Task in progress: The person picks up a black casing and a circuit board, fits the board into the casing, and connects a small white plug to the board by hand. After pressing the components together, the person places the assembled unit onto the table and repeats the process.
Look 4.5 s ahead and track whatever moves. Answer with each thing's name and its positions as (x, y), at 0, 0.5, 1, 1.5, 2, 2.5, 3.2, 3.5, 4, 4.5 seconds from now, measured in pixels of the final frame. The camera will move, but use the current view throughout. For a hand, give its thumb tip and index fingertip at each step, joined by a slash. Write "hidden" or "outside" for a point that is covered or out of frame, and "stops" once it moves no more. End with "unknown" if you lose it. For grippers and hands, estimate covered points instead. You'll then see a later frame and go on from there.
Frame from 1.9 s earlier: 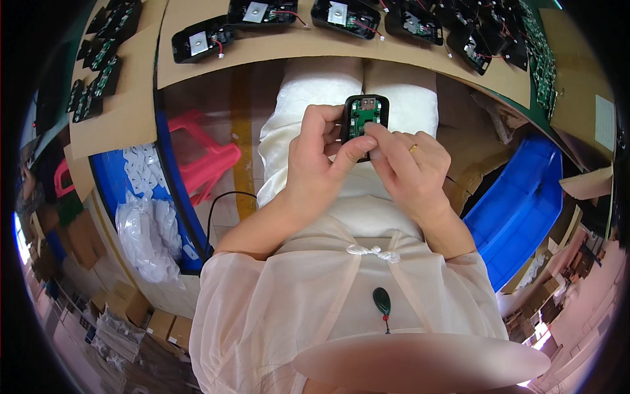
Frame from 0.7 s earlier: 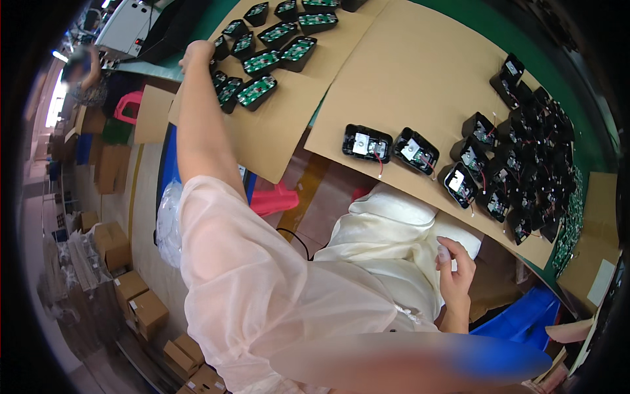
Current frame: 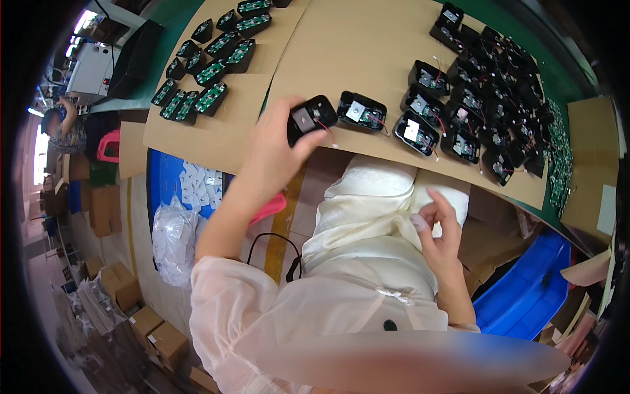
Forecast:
black plastic casing: (311, 118) (415, 218) (413, 231) (439, 248) (409, 236) (402, 200) (418, 215) (412, 217) (414, 215) (412, 223)
green circuit board: hidden hidden hidden hidden (421, 197) (444, 206) (420, 210) (417, 219) (419, 218) (418, 227)
left hand: (329, 141)/(309, 107) (399, 222)/(407, 197) (406, 223)/(411, 218) (431, 244)/(449, 233) (406, 229)/(419, 212) (398, 192)/(399, 189) (411, 212)/(414, 196) (413, 217)/(415, 201) (412, 222)/(422, 216) (410, 224)/(416, 198)
right hand: (413, 218)/(419, 197) (424, 229)/(429, 213) (549, 190)/(560, 192) (522, 205)/(524, 196) (431, 218)/(434, 199) (450, 215)/(454, 193) (431, 225)/(444, 197) (426, 229)/(429, 215) (429, 231)/(435, 223) (428, 241)/(435, 230)

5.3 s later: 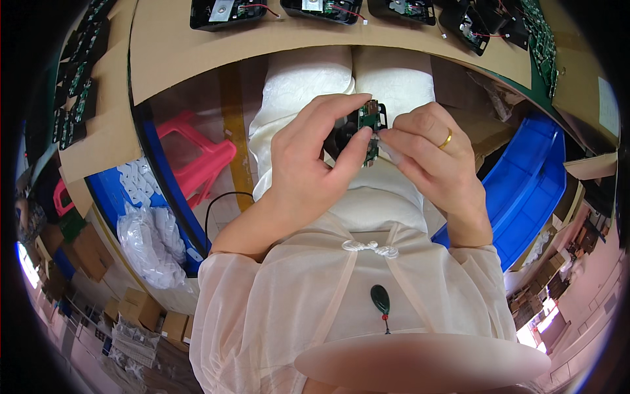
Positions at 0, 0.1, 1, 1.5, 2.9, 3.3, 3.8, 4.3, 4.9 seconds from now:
black plastic casing: (352, 131) (353, 130) (365, 119) (350, 122) (360, 124) (355, 117) (362, 107) hidden hidden
green circuit board: (369, 131) (369, 129) (366, 119) (348, 157) (362, 123) (355, 117) (364, 103) (152, 15) hidden
left hand: (361, 133)/(363, 102) (362, 132)/(363, 99) (364, 136)/(365, 97) (356, 131)/(351, 106) (357, 140)/(341, 106) (343, 123)/(330, 94) (344, 123)/(337, 87) unknown
right hand: (402, 153)/(391, 135) (400, 152)/(391, 132) (374, 122)/(381, 87) (377, 166)/(368, 155) (373, 135)/(372, 124) (370, 140)/(390, 82) (358, 121)/(370, 80) (374, 117)/(365, 79) (390, 102)/(381, 94)

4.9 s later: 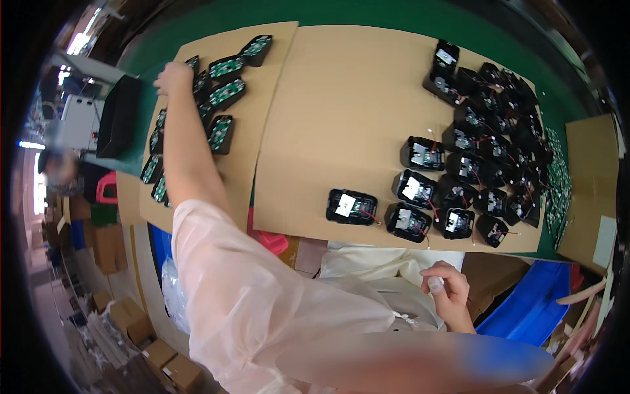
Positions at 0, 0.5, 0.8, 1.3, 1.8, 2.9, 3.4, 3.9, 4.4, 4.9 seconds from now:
black plastic casing: (443, 89) (442, 87) (439, 77) (432, 294) (404, 293) (425, 283) (415, 272) (405, 317) (415, 285) (416, 275)
green circuit board: hidden hidden hidden hidden hidden (445, 261) (441, 283) (431, 269) (422, 256) (447, 295)
left hand: (182, 60)/(169, 67) (435, 82)/(418, 64) (422, 75)/(408, 62) (416, 287)/(429, 267) (399, 296)/(406, 280) (417, 278)/(426, 260) (412, 267)/(417, 257) (406, 317)/(419, 311) (416, 280)/(423, 268) (416, 268)/(421, 261)
right hand: (428, 279)/(424, 273) (418, 282)/(415, 275) (448, 273)/(452, 262) (450, 292)/(459, 284) (561, 199)/(569, 191) (446, 283)/(451, 260) (454, 299)/(458, 284) (434, 296)/(426, 289) (431, 289)/(431, 272) (454, 291)/(458, 284)

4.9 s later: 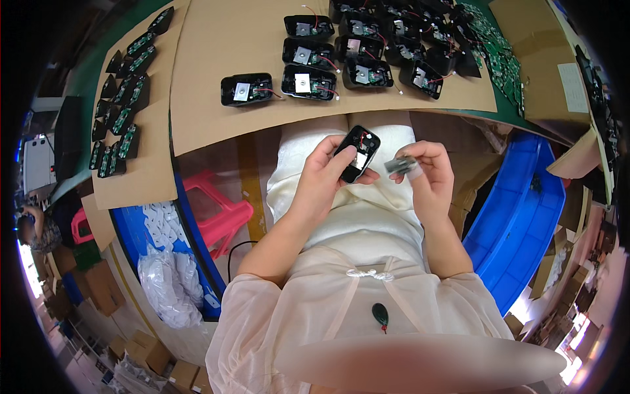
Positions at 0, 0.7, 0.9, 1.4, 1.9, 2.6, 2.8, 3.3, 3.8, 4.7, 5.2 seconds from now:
black plastic casing: (355, 154) (351, 155) (352, 156) (355, 167) (358, 175) (359, 182) (353, 173) (346, 173) (345, 174) (347, 176) (349, 171)
green circuit board: (401, 165) (384, 159) (380, 158) (370, 157) (367, 177) (372, 188) (366, 181) (365, 181) (362, 182) (362, 172) (359, 172)
left hand: (352, 146)/(358, 141) (348, 145)/(351, 136) (347, 147)/(352, 137) (358, 167)/(362, 151) (362, 173)/(360, 149) (368, 171)/(366, 159) (359, 169)/(358, 154) (357, 167)/(360, 154) (359, 167)/(359, 155) (360, 168)/(358, 152) (346, 168)/(344, 150)
right hand: (408, 159)/(409, 149) (403, 162)/(402, 153) (402, 164)/(401, 154) (393, 167)/(393, 157) (380, 181)/(379, 170) (386, 185)/(388, 172) (387, 191)/(386, 178) (388, 194)/(380, 178) (386, 198)/(374, 181) (366, 171)/(363, 161) (383, 175)/(379, 164)

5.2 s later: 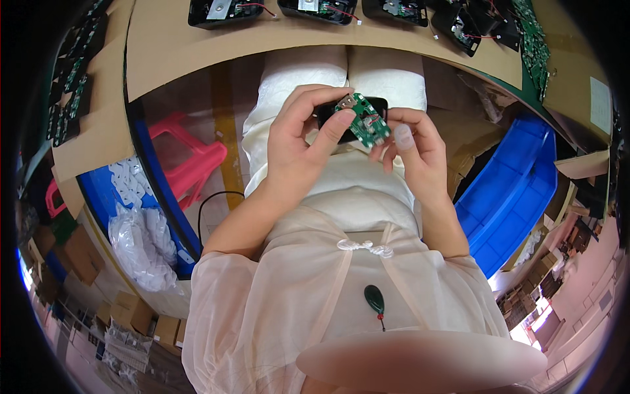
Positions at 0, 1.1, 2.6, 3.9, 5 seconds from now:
black plastic casing: (350, 117) (352, 119) (358, 121) (46, 171) (48, 120)
green circuit board: (363, 120) (355, 150) (359, 121) (47, 168) (48, 120)
black plastic casing: (225, 10) (225, 10) (225, 10) (225, 10) (264, 70)
left hand: (349, 114)/(348, 91) (358, 126)/(343, 112) (354, 120)/(349, 92) (46, 167)/(46, 174) (284, 106)/(225, 50)
right hand: (392, 128)/(388, 114) (374, 160)/(366, 146) (364, 143)/(378, 93) (364, 102)/(350, 79) (347, 96)/(351, 55)

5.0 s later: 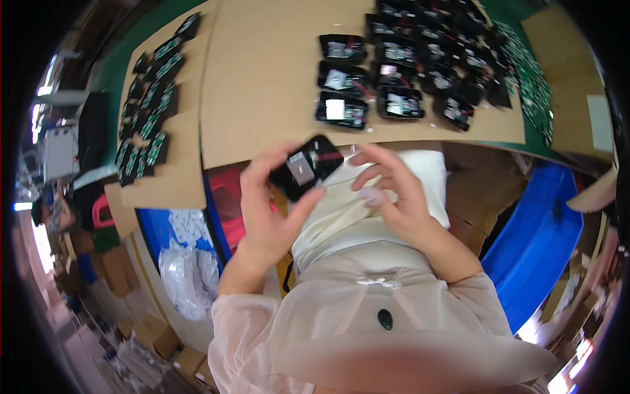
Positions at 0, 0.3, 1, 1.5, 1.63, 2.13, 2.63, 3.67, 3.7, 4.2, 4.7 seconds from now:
black plastic casing: (306, 167) (356, 188) (376, 210) (392, 212) (390, 212) (398, 220) (382, 218) (380, 199) (379, 200) (367, 201) (365, 205)
green circuit board: hidden hidden hidden (504, 114) (506, 115) (431, 190) (386, 188) (385, 194) (383, 195) (378, 201) (383, 205)
left hand: (321, 191)/(280, 153) (352, 203)/(348, 169) (377, 214)/(382, 198) (398, 212)/(402, 199) (395, 211)/(399, 197) (396, 218)/(405, 199) (379, 216)/(384, 194) (380, 201)/(378, 178) (382, 201)/(380, 177) (376, 200)/(378, 184) (378, 202)/(377, 195)
right hand: (365, 182)/(366, 151) (370, 209)/(367, 202) (532, 116)/(540, 108) (505, 112)/(520, 105) (500, 115)/(518, 109) (435, 183)/(428, 171) (404, 197)/(396, 190) (404, 197)/(409, 183) (403, 198)/(408, 183) (398, 202)/(400, 193) (398, 214)/(396, 202)

